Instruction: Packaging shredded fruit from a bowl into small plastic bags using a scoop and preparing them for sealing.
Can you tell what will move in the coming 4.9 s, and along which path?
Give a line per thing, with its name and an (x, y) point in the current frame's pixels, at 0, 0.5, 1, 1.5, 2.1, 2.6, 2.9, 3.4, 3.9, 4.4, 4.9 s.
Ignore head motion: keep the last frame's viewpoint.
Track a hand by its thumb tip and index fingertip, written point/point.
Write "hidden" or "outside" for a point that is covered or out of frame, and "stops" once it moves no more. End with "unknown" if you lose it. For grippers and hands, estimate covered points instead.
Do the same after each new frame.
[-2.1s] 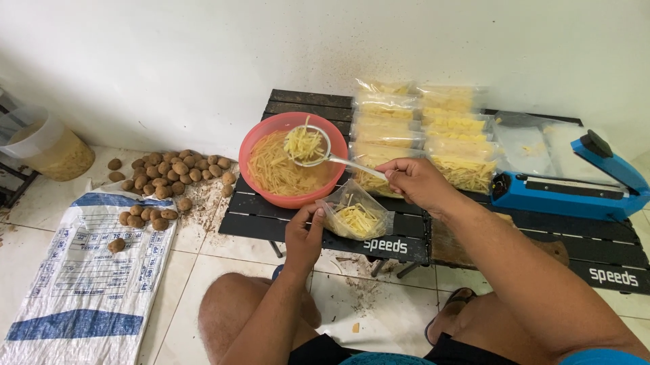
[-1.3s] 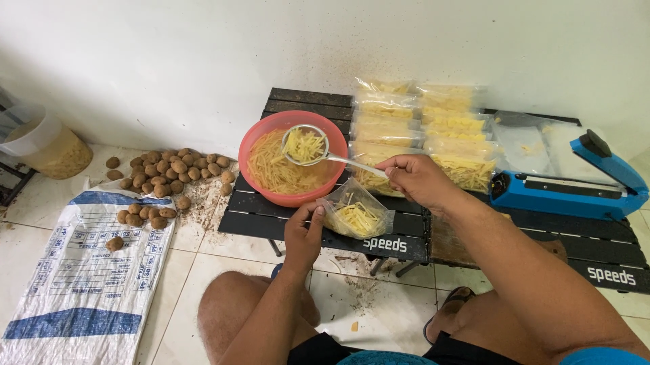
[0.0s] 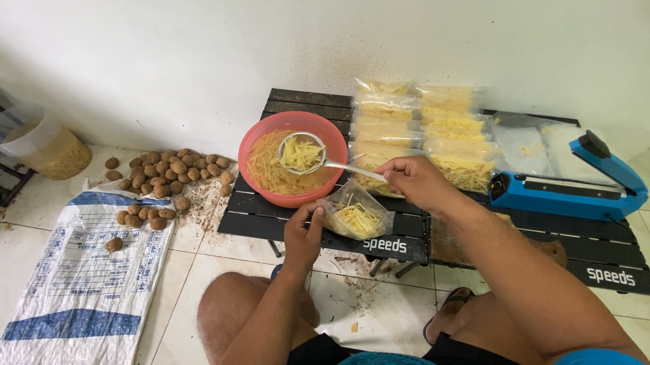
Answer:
metal mesh strainer scoop: (307, 154) (303, 159) (301, 156) (302, 155) (307, 156) (306, 156) (306, 153) (305, 158) (320, 144) (364, 194) (346, 216)
right hand: (387, 172)/(377, 171) (383, 174)/(374, 175) (379, 176)/(368, 176) (381, 176)/(371, 177) (383, 177)/(372, 177) (385, 173)/(374, 175) (387, 173)/(377, 174) (387, 174)/(378, 176) (418, 176)/(407, 174) (486, 228)/(472, 226) (449, 235)/(439, 222)

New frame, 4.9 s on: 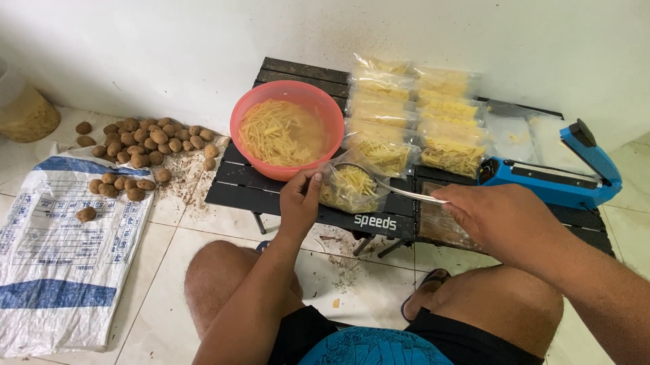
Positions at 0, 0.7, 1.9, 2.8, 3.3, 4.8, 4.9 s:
metal mesh strainer scoop: (355, 181) (357, 168) (301, 131) stops
clear plastic bag of yellow shreds: (352, 186) (352, 188) (353, 186) (380, 176) (417, 179) (393, 195) (392, 193)
left hand: (319, 178)/(324, 176) (318, 178)/(323, 173) (316, 176)/(326, 175) (343, 148)/(350, 155) (374, 144)/(378, 147) (352, 177)/(357, 178) (360, 180)/(364, 170)
right hand: (450, 208)/(439, 196) (478, 230)/(449, 200) (411, 126)/(402, 119) (428, 161)/(424, 163) (470, 171)/(462, 173) (439, 190)/(435, 190) (435, 191)/(430, 191)

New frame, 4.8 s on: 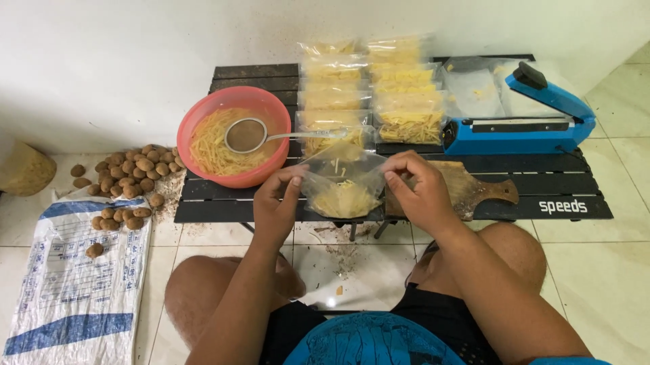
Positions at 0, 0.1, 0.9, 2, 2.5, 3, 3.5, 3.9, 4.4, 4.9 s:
clear plastic bag of yellow shreds: (342, 187) (342, 185) (345, 195) (340, 197) (346, 195) (341, 189) (341, 188) (338, 190) (352, 176) (341, 121)
left hand: (298, 177)/(305, 177) (306, 180)/(312, 167) (320, 184)/(329, 200) (319, 184)/(329, 191) (319, 182)/(328, 181) (292, 168)/(299, 169) (306, 167)/(309, 165) (298, 169)/(304, 175) (336, 147)/(335, 148) (293, 86)/(298, 92)
right hand: (387, 172)/(382, 172) (384, 174)/(379, 175) (348, 178)/(347, 173) (341, 174)/(347, 179) (368, 164)/(372, 144) (387, 174)/(383, 179) (378, 172)/(377, 181) (384, 172)/(383, 188) (355, 223)/(367, 188) (364, 164)/(332, 141)

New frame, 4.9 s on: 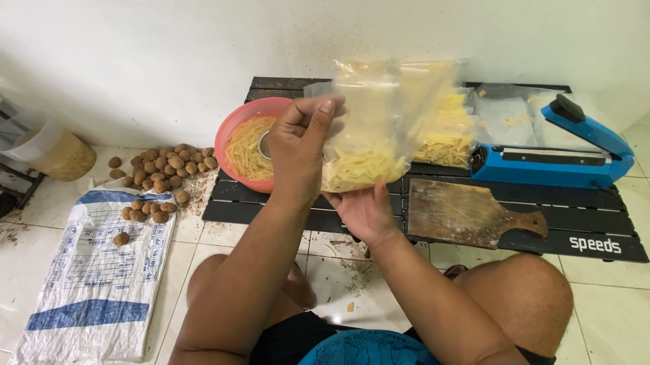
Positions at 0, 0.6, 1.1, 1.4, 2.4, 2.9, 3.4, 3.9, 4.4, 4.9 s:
clear plastic bag of yellow shreds: (371, 134) (331, 134) (323, 121) (333, 113) (329, 84) (319, 80) (321, 79) (317, 77) (314, 76) (308, 84)
left hand: (331, 98)/(334, 104) (268, 123)/(267, 133) (244, 143)/(237, 139) (330, 219)/(329, 213) (351, 227)/(352, 225) (351, 228)/(351, 224) (351, 227)/(353, 224) (350, 227)/(352, 224) (265, 153)/(257, 137) (258, 117)/(252, 102)
right hand: (389, 177)/(357, 152) (362, 148)/(357, 140) (351, 132)/(360, 121) (350, 121)/(362, 107) (341, 89)/(354, 71) (336, 86)/(343, 65) (338, 84)/(346, 64) (333, 84)/(342, 62) (333, 86)/(340, 63) (325, 93)/(331, 68)

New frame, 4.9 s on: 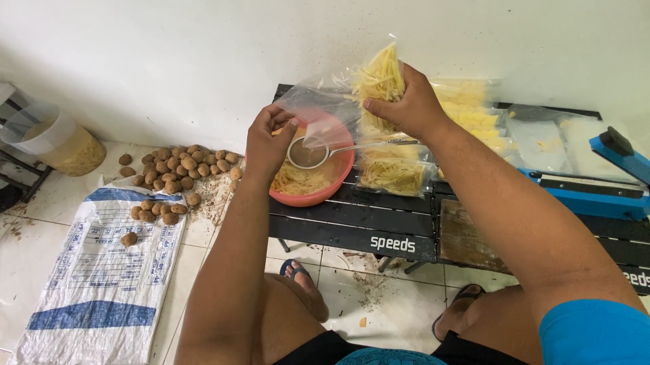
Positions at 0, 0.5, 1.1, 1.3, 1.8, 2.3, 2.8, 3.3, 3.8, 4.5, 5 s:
left hand: (294, 124)/(287, 109) (283, 114)/(284, 117) (277, 114)/(277, 108) (253, 144)/(253, 135) (251, 272)/(254, 269) (250, 252)/(251, 273) (231, 246)/(237, 264) (228, 245)/(232, 258) stops

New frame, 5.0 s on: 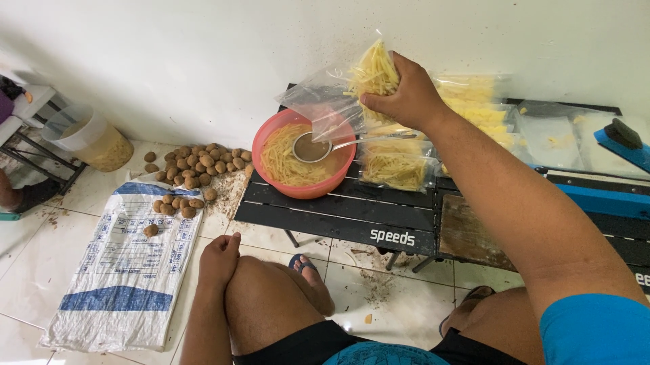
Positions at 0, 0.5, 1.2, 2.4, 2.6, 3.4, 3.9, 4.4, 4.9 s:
clear plastic bag of yellow shreds: (347, 89) (347, 90) (347, 89) (338, 142) (334, 141) (375, 163) (457, 230) (488, 227) (545, 214)
left hand: (235, 236)/(239, 250) (235, 236)/(240, 250) (235, 236)/(240, 251) (328, 142)/(332, 137) (307, 142)/(311, 138) (335, 159)/(354, 188) (403, 195)/(422, 204) (440, 202)/(454, 206) (517, 179)/(517, 186)
right hand: (367, 101)/(378, 74) (366, 100)/(376, 75) (366, 102)/(375, 77) (360, 143)/(359, 139) (368, 148)/(364, 144) (411, 199)/(408, 173) (511, 222)/(502, 213) (551, 225)/(534, 221) (618, 181)/(601, 191)

